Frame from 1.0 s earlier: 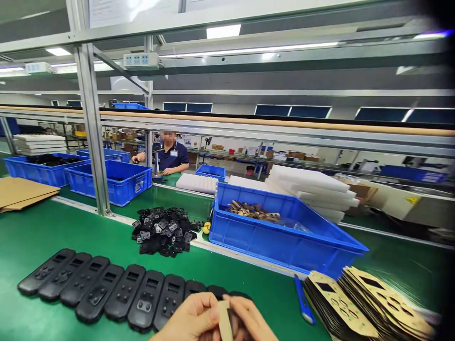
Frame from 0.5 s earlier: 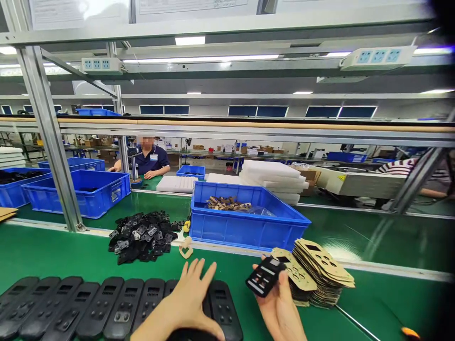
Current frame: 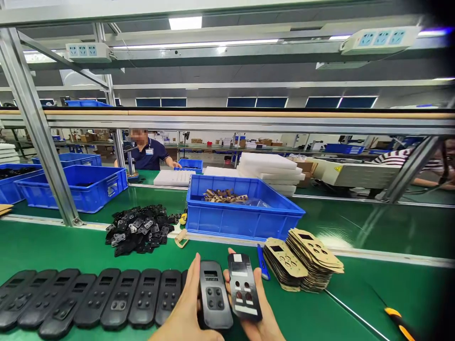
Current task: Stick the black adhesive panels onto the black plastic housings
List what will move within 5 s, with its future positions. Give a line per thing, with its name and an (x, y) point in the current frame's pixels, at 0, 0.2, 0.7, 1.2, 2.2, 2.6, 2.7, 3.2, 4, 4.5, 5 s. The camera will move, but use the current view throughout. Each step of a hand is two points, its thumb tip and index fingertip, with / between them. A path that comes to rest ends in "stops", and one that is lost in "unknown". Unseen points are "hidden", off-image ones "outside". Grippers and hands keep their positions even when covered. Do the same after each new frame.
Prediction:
black plastic housing: (215, 295) (206, 298) (202, 297) (200, 297) (201, 302) (200, 297) (200, 298) (210, 271) stops
black adhesive panel: (244, 286) (234, 288) (203, 289) (199, 287) (198, 292) (198, 289) (198, 290) (207, 267) stops
black adhesive panel: hidden hidden hidden hidden hidden hidden hidden (277, 255) (218, 307) (224, 294) (216, 316)
small tan backing paper scrap: hidden hidden hidden hidden hidden hidden hidden hidden hidden (202, 287) (180, 236)
left hand: outside/(197, 255) (201, 312)/(203, 266) (198, 293)/(199, 275) (200, 294)/(202, 278) (210, 315)/(206, 280) outside/(201, 278) outside/(199, 279) (206, 323)/(202, 275) (206, 300)/(199, 308) (199, 292)/(196, 299) (188, 271)/(189, 251)
right hand: (253, 267)/(233, 254) (247, 269)/(227, 257) (217, 284)/(215, 269) (213, 291)/(212, 272) (211, 297)/(211, 284) (211, 293)/(211, 281) (213, 291)/(211, 278) (268, 269)/(268, 257) (215, 329)/(209, 288) (231, 308)/(226, 272) (228, 290)/(209, 282)

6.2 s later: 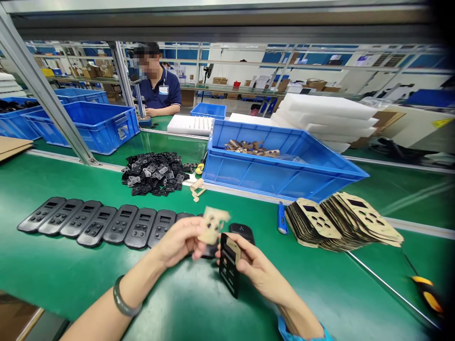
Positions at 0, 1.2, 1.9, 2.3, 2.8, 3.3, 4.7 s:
black plastic housing: (209, 248) (209, 248) (209, 248) (220, 239) (224, 248) (223, 252) (223, 253)
black adhesive panel: (229, 264) (220, 270) (261, 234) (254, 251) (255, 251) (225, 248) (223, 249)
tan backing paper piece with holes: (213, 224) (171, 201) stops
L-shaped tan backing paper scrap: (235, 249) (232, 261) hidden hidden (213, 210) stops
left hand: (207, 225)/(208, 234) (222, 248)/(225, 250) (213, 263)/(211, 206) (224, 275)/(211, 205) (217, 239)/(223, 224) (219, 237)/(226, 229) (232, 266)/(229, 234)
right hand: (239, 260)/(221, 236) (238, 275)/(215, 244) (284, 221)/(259, 218) (272, 230)/(240, 221) (259, 230)/(242, 219) (234, 241)/(229, 225) (232, 242)/(230, 229)

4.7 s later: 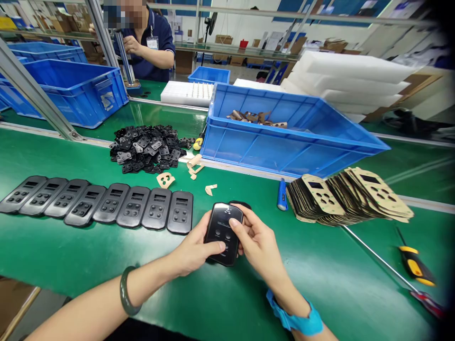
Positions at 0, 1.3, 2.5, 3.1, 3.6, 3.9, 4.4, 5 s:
black plastic housing: (222, 236) (277, 230) stops
black plastic housing: (180, 212) (180, 212) (180, 212) (182, 206) (208, 213) (217, 225) (221, 228) (223, 229)
black adhesive panel: (223, 233) (272, 225) stops
black adhesive panel: hidden (327, 189) (232, 261) (318, 203) (300, 233) (295, 240) (258, 232) (233, 229)
tan backing paper: hidden (315, 188) (211, 237) (186, 163) stops
left hand: (230, 245)/(227, 212) (217, 230)/(217, 208) (221, 244)/(210, 240) (203, 214)/(191, 192) (212, 228)/(202, 188) (216, 221)/(215, 204) (215, 217)/(217, 208) (213, 217)/(217, 206)
right hand: (230, 220)/(228, 207) (310, 200)/(316, 188) (222, 281)/(217, 223) (342, 202)/(305, 183) (325, 215)/(277, 185) (309, 215)/(259, 189) (259, 208)/(242, 192) (234, 215)/(229, 197)

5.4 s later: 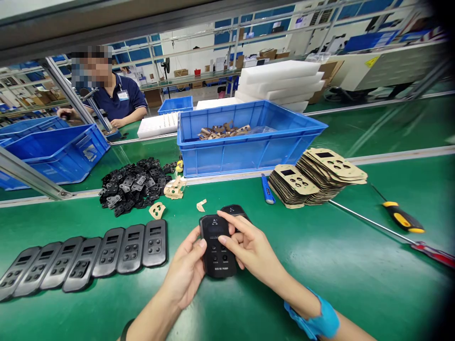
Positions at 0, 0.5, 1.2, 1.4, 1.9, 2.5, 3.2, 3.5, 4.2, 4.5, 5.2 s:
black plastic housing: (216, 247) (216, 249) (216, 251) (217, 251) (241, 228) (235, 214) (234, 193) stops
black plastic housing: (154, 242) (154, 242) (154, 242) (154, 242) (154, 242) (154, 242) (154, 242) (154, 242) (154, 242) (154, 242) (180, 231)
black adhesive panel: (218, 245) (217, 248) (217, 249) (217, 249) (240, 225) (235, 211) (235, 190) stops
black adhesive panel: hidden hidden (296, 180) (296, 180) (296, 180) (296, 180) (293, 181) (228, 235) (213, 255) (256, 213) (256, 206)
tan backing paper: hidden hidden hidden hidden hidden hidden (293, 180) (270, 199) (209, 249) (219, 229) (168, 206)
left hand: (208, 239)/(209, 223) (212, 241)/(209, 219) (221, 251)/(209, 222) (231, 263)/(210, 221) (230, 277)/(203, 217) (222, 257)/(205, 221) (218, 255)/(211, 228) (210, 238)/(212, 232) (210, 249)/(207, 253) (200, 232)/(195, 238) (182, 242)/(185, 220)
right hand: (221, 236)/(216, 213) (221, 235)/(217, 213) (220, 236)/(216, 220) (220, 235)/(217, 219) (239, 208)/(234, 198) (242, 230)/(226, 200) (310, 187)/(300, 176) (243, 215)/(233, 207) (212, 287)/(201, 235) (263, 224)/(245, 198) (269, 202)/(249, 191)

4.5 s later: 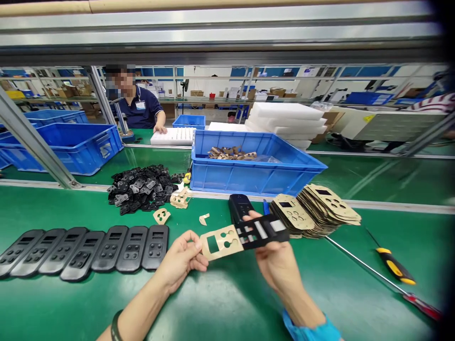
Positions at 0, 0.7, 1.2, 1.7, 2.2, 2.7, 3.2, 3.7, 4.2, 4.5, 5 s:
black plastic housing: (156, 246) (181, 239) (212, 256) (215, 259) (214, 255) (215, 256) (217, 255) (212, 251) (233, 221) (242, 207) (242, 207)
black adhesive panel: (262, 231) (262, 226) (260, 245) (229, 245) (216, 252) (215, 253) (218, 253) (213, 249) (234, 218) (243, 204) (243, 204)
black adhesive panel: (294, 211) (294, 211) (294, 211) (294, 211) (294, 211) (294, 211) (294, 211) (294, 211) (294, 211) (286, 206) (231, 248)
tan backing paper: (221, 242) (172, 212) stops
tan backing paper: hidden hidden hidden hidden hidden hidden hidden hidden hidden (286, 205) (254, 226)
left hand: (206, 240)/(199, 246) (183, 250)/(188, 228) (215, 254)/(211, 231) (211, 245)/(213, 240) (209, 244)/(212, 236) (214, 249)/(214, 235) (238, 290)/(215, 231) (217, 254)/(205, 227) (212, 250)/(206, 233) (215, 254)/(209, 238) (211, 246)/(211, 237)
right hand: (268, 242)/(251, 217) (274, 224)/(255, 212) (281, 227)/(243, 211) (234, 235)/(231, 220) (222, 246)/(220, 229) (220, 247)/(221, 226) (220, 247)/(219, 232) (220, 244)/(221, 222) unknown

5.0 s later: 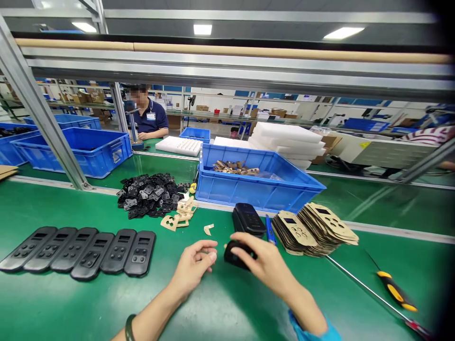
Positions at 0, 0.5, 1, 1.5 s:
black plastic housing: (140, 253) (140, 253) (140, 253) (162, 256)
black adhesive panel: (240, 255) (223, 269) (275, 234) (254, 248)
tan backing paper: (259, 239) (213, 265) (190, 224) (196, 223)
left hand: (220, 254)/(218, 246) (218, 255)/(213, 269) (201, 240)/(198, 232) (160, 270)/(161, 241)
right hand: (238, 245)/(232, 237) (213, 297)/(210, 249) (297, 236)/(279, 217) (261, 243)/(247, 225)

